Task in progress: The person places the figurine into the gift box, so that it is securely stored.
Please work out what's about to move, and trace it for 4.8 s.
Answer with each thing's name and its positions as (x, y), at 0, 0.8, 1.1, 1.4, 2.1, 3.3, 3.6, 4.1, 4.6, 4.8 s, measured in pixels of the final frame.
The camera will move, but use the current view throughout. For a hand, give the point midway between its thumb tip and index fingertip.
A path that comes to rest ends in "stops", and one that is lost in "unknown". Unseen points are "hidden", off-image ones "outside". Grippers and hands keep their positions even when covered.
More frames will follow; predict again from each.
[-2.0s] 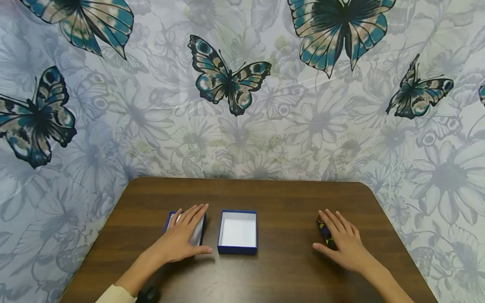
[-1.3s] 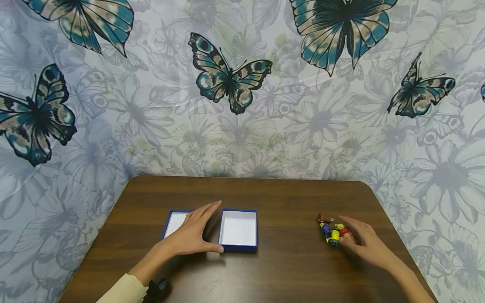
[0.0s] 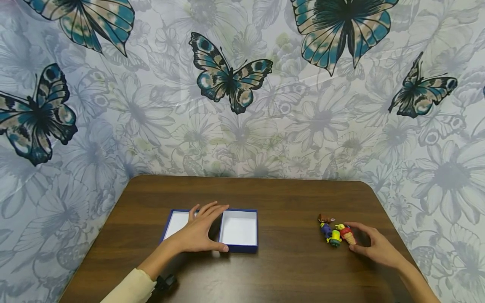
red and tan ice cream cone figurine: (347, 234) (346, 235) (347, 235) (348, 232) (352, 227) (349, 221) (349, 220) (344, 219) (339, 220) (338, 220)
right hand: (339, 235) (340, 237) (340, 237) (341, 233) (344, 226) (342, 221) (343, 223) (339, 222) (334, 222) (332, 222)

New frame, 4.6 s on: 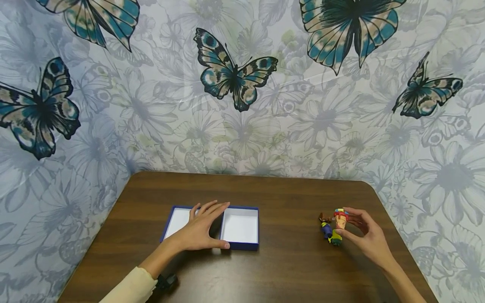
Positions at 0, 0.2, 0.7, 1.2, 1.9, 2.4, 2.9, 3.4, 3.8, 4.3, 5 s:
red and tan ice cream cone figurine: (340, 220) (339, 219) (336, 220) (327, 221) (316, 222) (305, 222) (298, 222) (287, 222) (278, 217) (269, 218) (260, 221)
right hand: (335, 221) (334, 221) (329, 221) (320, 222) (310, 223) (299, 224) (292, 225) (281, 224) (272, 220) (264, 221) (255, 224)

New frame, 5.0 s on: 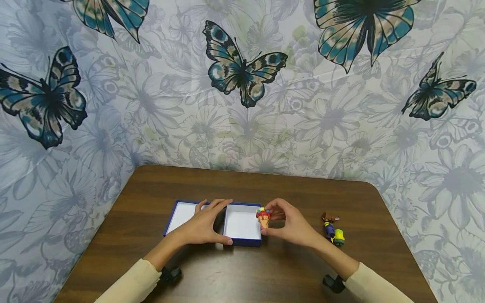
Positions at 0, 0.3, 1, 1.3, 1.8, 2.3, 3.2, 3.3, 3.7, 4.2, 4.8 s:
red and tan ice cream cone figurine: (263, 218) (260, 218) (254, 220) (251, 220) (245, 220) (242, 219) (234, 223) (233, 224) (231, 230) stops
right hand: (258, 220) (254, 220) (248, 221) (246, 222) (239, 222) (236, 222) (229, 225) (228, 226) (226, 230) (228, 228) (231, 225)

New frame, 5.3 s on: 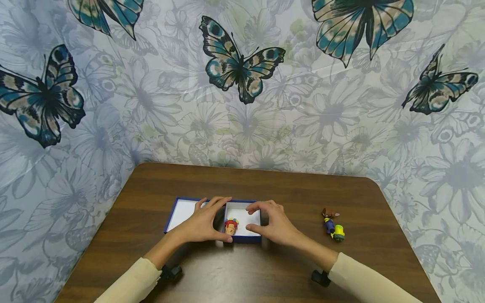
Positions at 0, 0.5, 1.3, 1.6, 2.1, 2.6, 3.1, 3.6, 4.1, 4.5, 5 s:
right hand: (240, 220) (253, 218) (277, 218) (283, 220) (300, 221) (317, 221) (321, 224) (322, 226) (319, 224) (322, 221) (322, 217)

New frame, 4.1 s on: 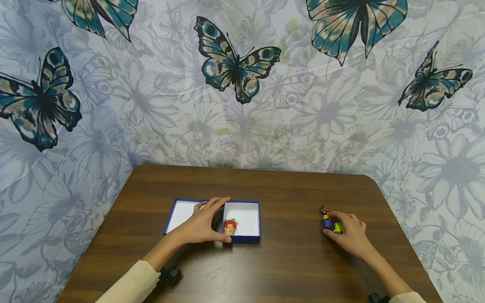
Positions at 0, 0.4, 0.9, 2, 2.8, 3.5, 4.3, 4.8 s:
yellow and blue minion figurine: (328, 222) (328, 219) (328, 215) (327, 211) (330, 212) (327, 211) (328, 211) (331, 209)
right hand: (318, 222) (321, 219) (321, 215) (321, 213) (323, 214) (321, 213) (321, 210) (323, 208)

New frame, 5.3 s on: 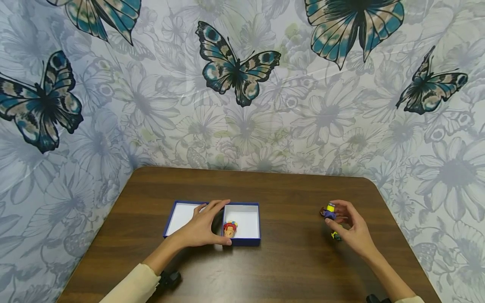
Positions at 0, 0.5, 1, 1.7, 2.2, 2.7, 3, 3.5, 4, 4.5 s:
yellow and blue minion figurine: (330, 211) (327, 211) (323, 212) (321, 214) (317, 215) (311, 215) (307, 216) (301, 219) (295, 219) (288, 221)
right hand: (322, 212) (320, 212) (316, 211) (314, 213) (309, 216) (304, 215) (299, 217) (294, 220) (290, 221) (282, 222)

